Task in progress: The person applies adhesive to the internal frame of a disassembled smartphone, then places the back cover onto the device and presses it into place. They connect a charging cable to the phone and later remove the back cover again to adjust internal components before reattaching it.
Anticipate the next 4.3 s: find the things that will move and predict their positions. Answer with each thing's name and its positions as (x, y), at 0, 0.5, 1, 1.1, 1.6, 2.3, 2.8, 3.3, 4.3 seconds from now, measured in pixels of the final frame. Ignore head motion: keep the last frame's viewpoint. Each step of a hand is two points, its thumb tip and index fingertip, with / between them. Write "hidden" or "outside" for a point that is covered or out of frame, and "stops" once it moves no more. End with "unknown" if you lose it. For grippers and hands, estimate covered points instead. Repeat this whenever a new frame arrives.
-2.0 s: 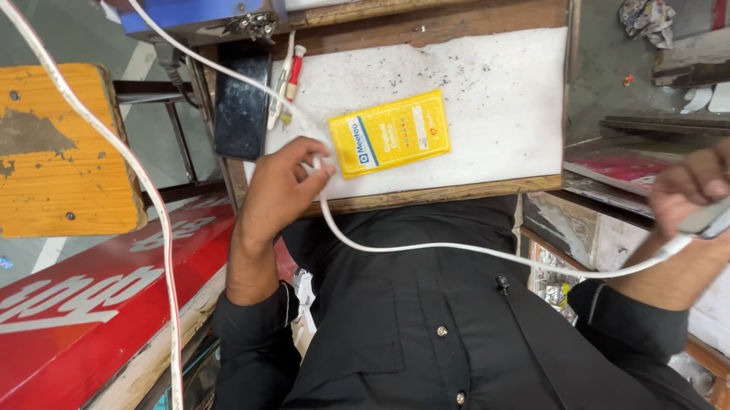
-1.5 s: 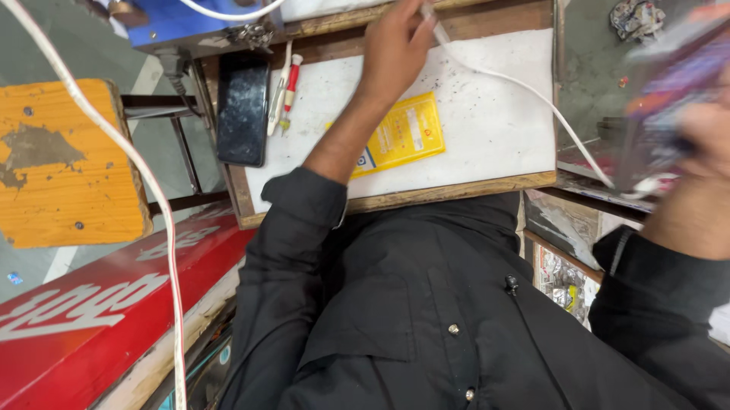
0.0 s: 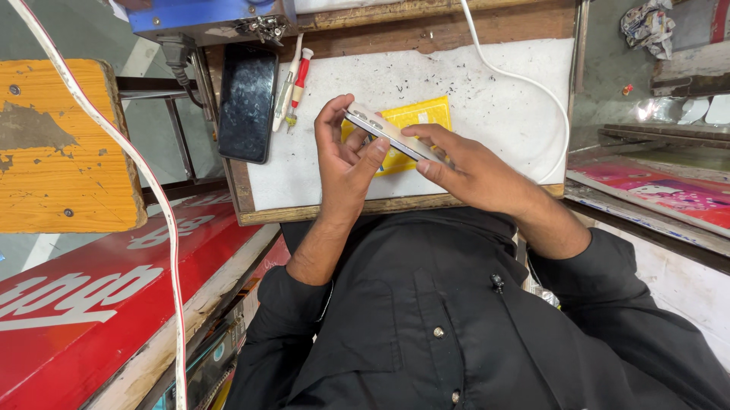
phone display panel with black front and yellow back: (394, 141) (392, 162) (406, 190) (394, 173) (383, 137) (381, 138) (400, 133) (490, 122) (494, 114)
smartphone body with exposed frame: (397, 132) (400, 134) (407, 166) (393, 152) (387, 147) (388, 156) (383, 142) (393, 134) (391, 134)
white charging cable: (536, 84) (536, 84) (536, 84) (551, 84) (565, 75) (528, 75) stops
left hand: (384, 144)/(346, 101) (378, 158)/(345, 114) (361, 182)/(367, 178) (350, 164)/(356, 161) (342, 143)/(350, 141) (334, 140)/(351, 138) (328, 140)/(329, 123) (339, 149)/(331, 120) (336, 111)/(335, 94)
right hand: (421, 167)/(409, 134) (428, 159)/(407, 135) (445, 154)/(417, 183) (452, 145)/(449, 184) (560, 93)/(588, 62) (420, 163)/(393, 98) (425, 159)/(422, 89) (453, 158)/(457, 94) (456, 159)/(461, 85)

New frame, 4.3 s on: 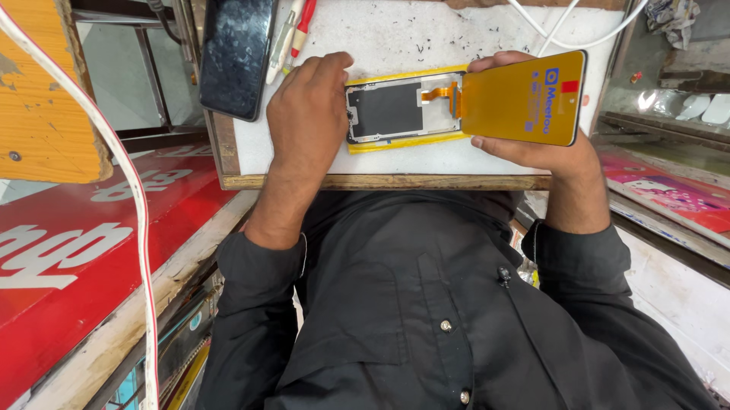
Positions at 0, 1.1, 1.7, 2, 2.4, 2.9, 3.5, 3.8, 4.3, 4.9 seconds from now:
phone display panel with black front and yellow back: (524, 99) (344, 117) (335, 101) (323, 94) stops
left hand: (345, 74)/(346, 53) (316, 155)/(304, 87) (307, 122)/(289, 47) outside outside (415, 113)/(425, 89) (466, 98)/(465, 81) (458, 132)/(470, 111) (459, 146)/(469, 129) (455, 137)/(466, 120)
right hand: (475, 145)/(496, 61) (402, 156)/(374, 89) (425, 154)/(430, 81) (444, 144)/(465, 90) (466, 137)/(500, 79) (450, 147)/(478, 80) (456, 145)/(478, 83) (455, 140)/(477, 82) (458, 140)/(478, 85) (451, 141)/(476, 83)

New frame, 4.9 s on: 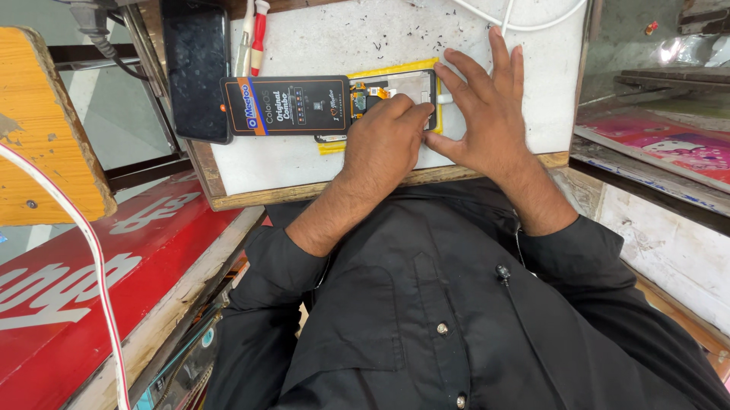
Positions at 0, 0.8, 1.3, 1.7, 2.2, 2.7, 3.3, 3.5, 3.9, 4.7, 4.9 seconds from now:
small thin metal blade: hidden hidden (400, 159) (418, 161) (414, 143) (421, 148) (392, 110) hidden hidden hidden hidden
left hand: (421, 128)/(429, 109) (413, 136)/(426, 123) (391, 162)/(387, 154) (402, 172)/(393, 151) (408, 154)/(412, 158) (412, 155)/(410, 148) (392, 118)/(388, 104) (395, 98)/(391, 90) (382, 90)/(376, 85) (384, 82)/(378, 86) (387, 83)/(381, 83)
right hand: (423, 132)/(437, 68) (425, 132)/(438, 69) (417, 169)/(419, 144) (434, 151)/(440, 150) (464, 129)/(457, 131) (432, 151)/(436, 136) (429, 137)/(443, 62) (414, 141)/(424, 64) (408, 142)/(416, 72) (408, 140)/(419, 68) (409, 139)/(418, 57)

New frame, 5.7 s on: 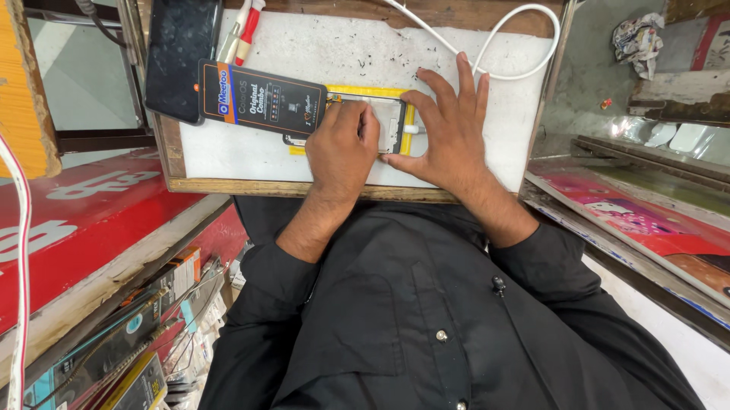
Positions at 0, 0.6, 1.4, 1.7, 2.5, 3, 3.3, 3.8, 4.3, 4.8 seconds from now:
small thin metal blade: hidden hidden hidden hidden hidden (369, 154) (378, 155) (325, 153) (268, 150) (205, 147)
left hand: (370, 109)/(364, 107) (374, 109)/(368, 112) (405, 114)/(398, 120) (394, 137)/(394, 135) (349, 158)/(358, 147) (354, 159)/(363, 147) (361, 160)/(370, 151) (361, 164)/(367, 153) (304, 145)/(306, 138) (210, 146)/(212, 148)
right hand: (384, 158)/(407, 98) (382, 157)/(405, 98) (390, 145)/(402, 99) (391, 153)/(402, 99) (398, 160)/(418, 94) (401, 160)/(415, 101) (402, 160)/(417, 102) (399, 160)/(413, 105) (415, 154)/(426, 124) (279, 131)/(231, 58)

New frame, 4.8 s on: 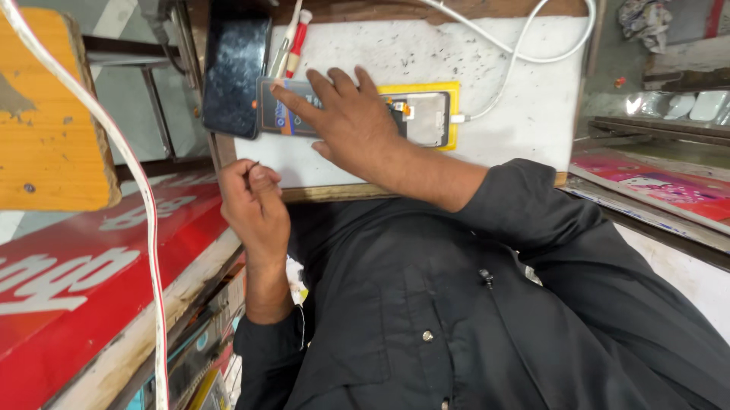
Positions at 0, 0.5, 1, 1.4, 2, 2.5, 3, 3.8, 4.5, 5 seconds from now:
phone display panel with black front and yellow back: (314, 110) (471, 107) (536, 123) (513, 124) stops
small thin metal blade: (253, 166) (278, 151) (352, 125) (385, 124) (428, 106) (427, 105) (322, 113) (384, 195) (337, 150) (336, 150)
left hand: (259, 165)/(259, 166) (280, 153)/(279, 152) (349, 131)/(346, 125) (385, 131)/(380, 123) (429, 112)/(422, 109) (428, 111)/(421, 109) (321, 119)/(314, 119) (365, 194)/(366, 186) (328, 150)/(333, 143) (329, 150)/(334, 145)
right hand: (318, 144)/(274, 81) (440, 153)/(505, 55) (527, 155)/(585, 79) (595, 110)/(601, 82) (438, 163)/(447, 92) (436, 162)/(445, 96) (437, 161)/(444, 97) (405, 196)/(412, 193) (442, 156)/(437, 94) (444, 156)/(438, 95)

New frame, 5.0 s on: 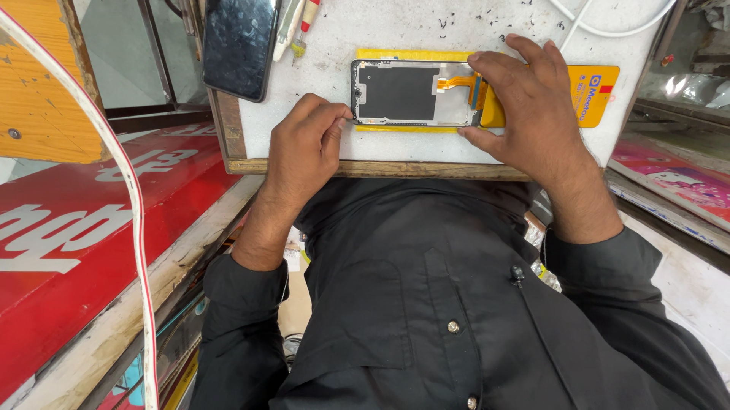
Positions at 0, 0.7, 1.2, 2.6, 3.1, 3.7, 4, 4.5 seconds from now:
patterned cloth rag: hidden hidden hidden hidden hidden (394, 209) (401, 226) (429, 74)
left hand: (342, 117)/(349, 112) (392, 125)/(404, 113) (351, 126)/(366, 115) unknown
right hand: (469, 134)/(474, 63) (466, 133)/(475, 59) (465, 131)/(479, 61) (508, 163)/(502, 172) (504, 154)/(498, 164) (405, 203)/(393, 169) (414, 222)/(417, 156) (426, 167)/(424, 119)

